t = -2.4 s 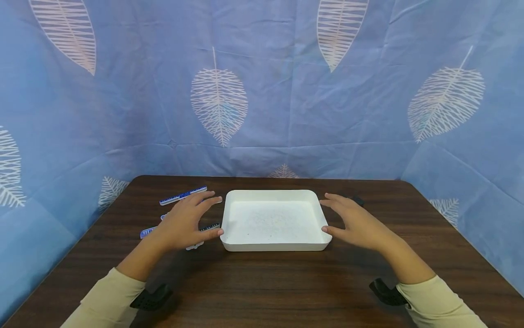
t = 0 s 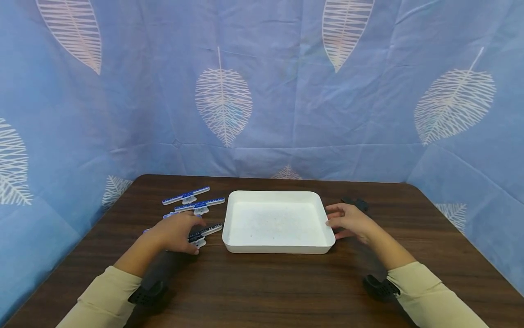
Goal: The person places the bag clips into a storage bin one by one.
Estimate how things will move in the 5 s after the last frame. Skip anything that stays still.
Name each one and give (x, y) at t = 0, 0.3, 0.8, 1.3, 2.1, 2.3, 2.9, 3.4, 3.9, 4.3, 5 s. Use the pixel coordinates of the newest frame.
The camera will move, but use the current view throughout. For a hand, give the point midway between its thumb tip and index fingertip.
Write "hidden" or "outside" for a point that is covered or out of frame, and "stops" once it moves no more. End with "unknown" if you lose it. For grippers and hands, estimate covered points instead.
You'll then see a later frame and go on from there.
black bag clip: (197, 236) (197, 236) (198, 236) (197, 237) (192, 229) (193, 228) (203, 216) (217, 207) (231, 203) (243, 202) (254, 199)
left hand: (208, 240) (210, 241) (212, 240) (210, 241) (207, 232) (207, 229) (217, 217) (231, 211) (245, 206) (256, 206) (267, 203)

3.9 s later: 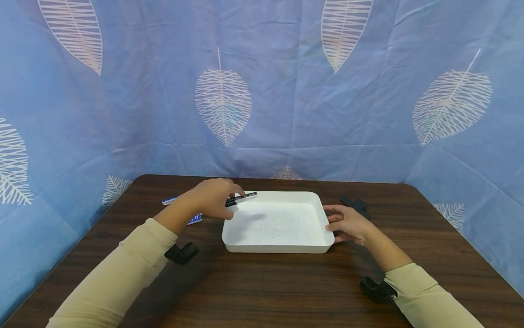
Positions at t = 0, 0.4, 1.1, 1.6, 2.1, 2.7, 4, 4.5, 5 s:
black bag clip: (231, 202) (243, 201) (253, 198) (259, 205) (260, 209) stops
left hand: (245, 206) (256, 206) (266, 203) (273, 209) (273, 214) (272, 215) (278, 215) (272, 219) (266, 224)

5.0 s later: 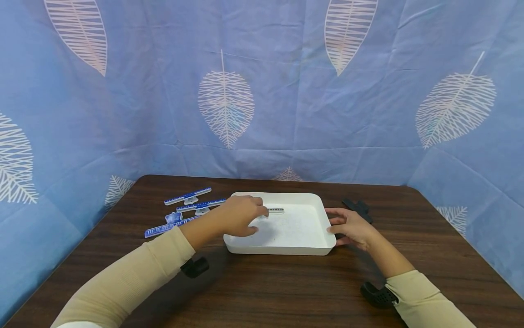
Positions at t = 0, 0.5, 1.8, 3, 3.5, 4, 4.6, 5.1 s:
left hand: (268, 225) (260, 225) (224, 221) (204, 221) (195, 221) (188, 220) (188, 224) (193, 226)

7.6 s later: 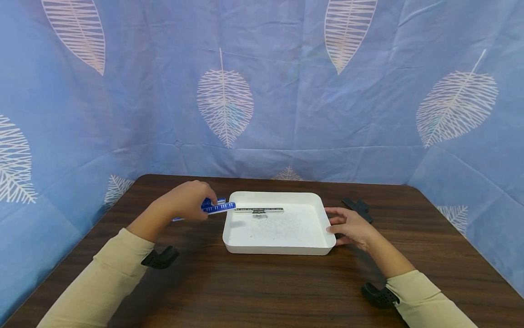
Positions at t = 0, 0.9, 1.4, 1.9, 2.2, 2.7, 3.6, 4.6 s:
blue piano-pattern bag clip: (206, 210) (226, 209) (237, 210) (247, 212) (253, 212) (260, 214) (269, 218) (270, 226)
left hand: (218, 212) (238, 211) (248, 213) (257, 214) (262, 216) (269, 217) (277, 219) (289, 216)

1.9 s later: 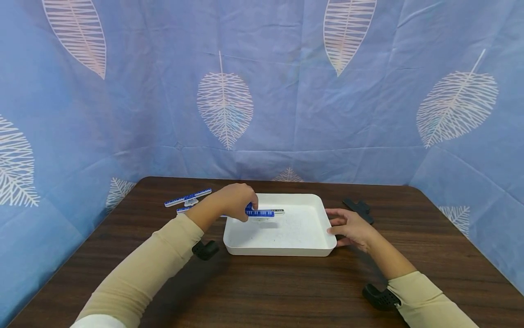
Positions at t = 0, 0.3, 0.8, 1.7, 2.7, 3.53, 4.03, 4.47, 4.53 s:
blue piano-pattern bag clip: (247, 213) (253, 214) (260, 216) (269, 219) (271, 227) stops
left hand: (257, 216) (263, 218) (269, 218) (278, 220) (290, 218) (280, 214) (273, 212) (264, 210) (263, 210)

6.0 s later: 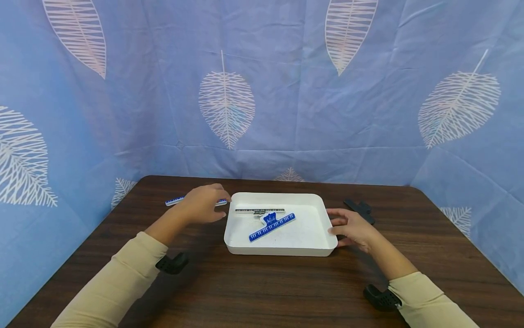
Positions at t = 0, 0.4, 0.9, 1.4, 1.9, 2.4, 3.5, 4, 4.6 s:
blue and white bag clip: (219, 204) (219, 204) (219, 204) (219, 204) (203, 200) (203, 202) (203, 203) (199, 203) (195, 203)
left hand: (234, 209) (225, 209) (218, 208) (216, 208) (218, 208) (216, 209) (216, 210) stops

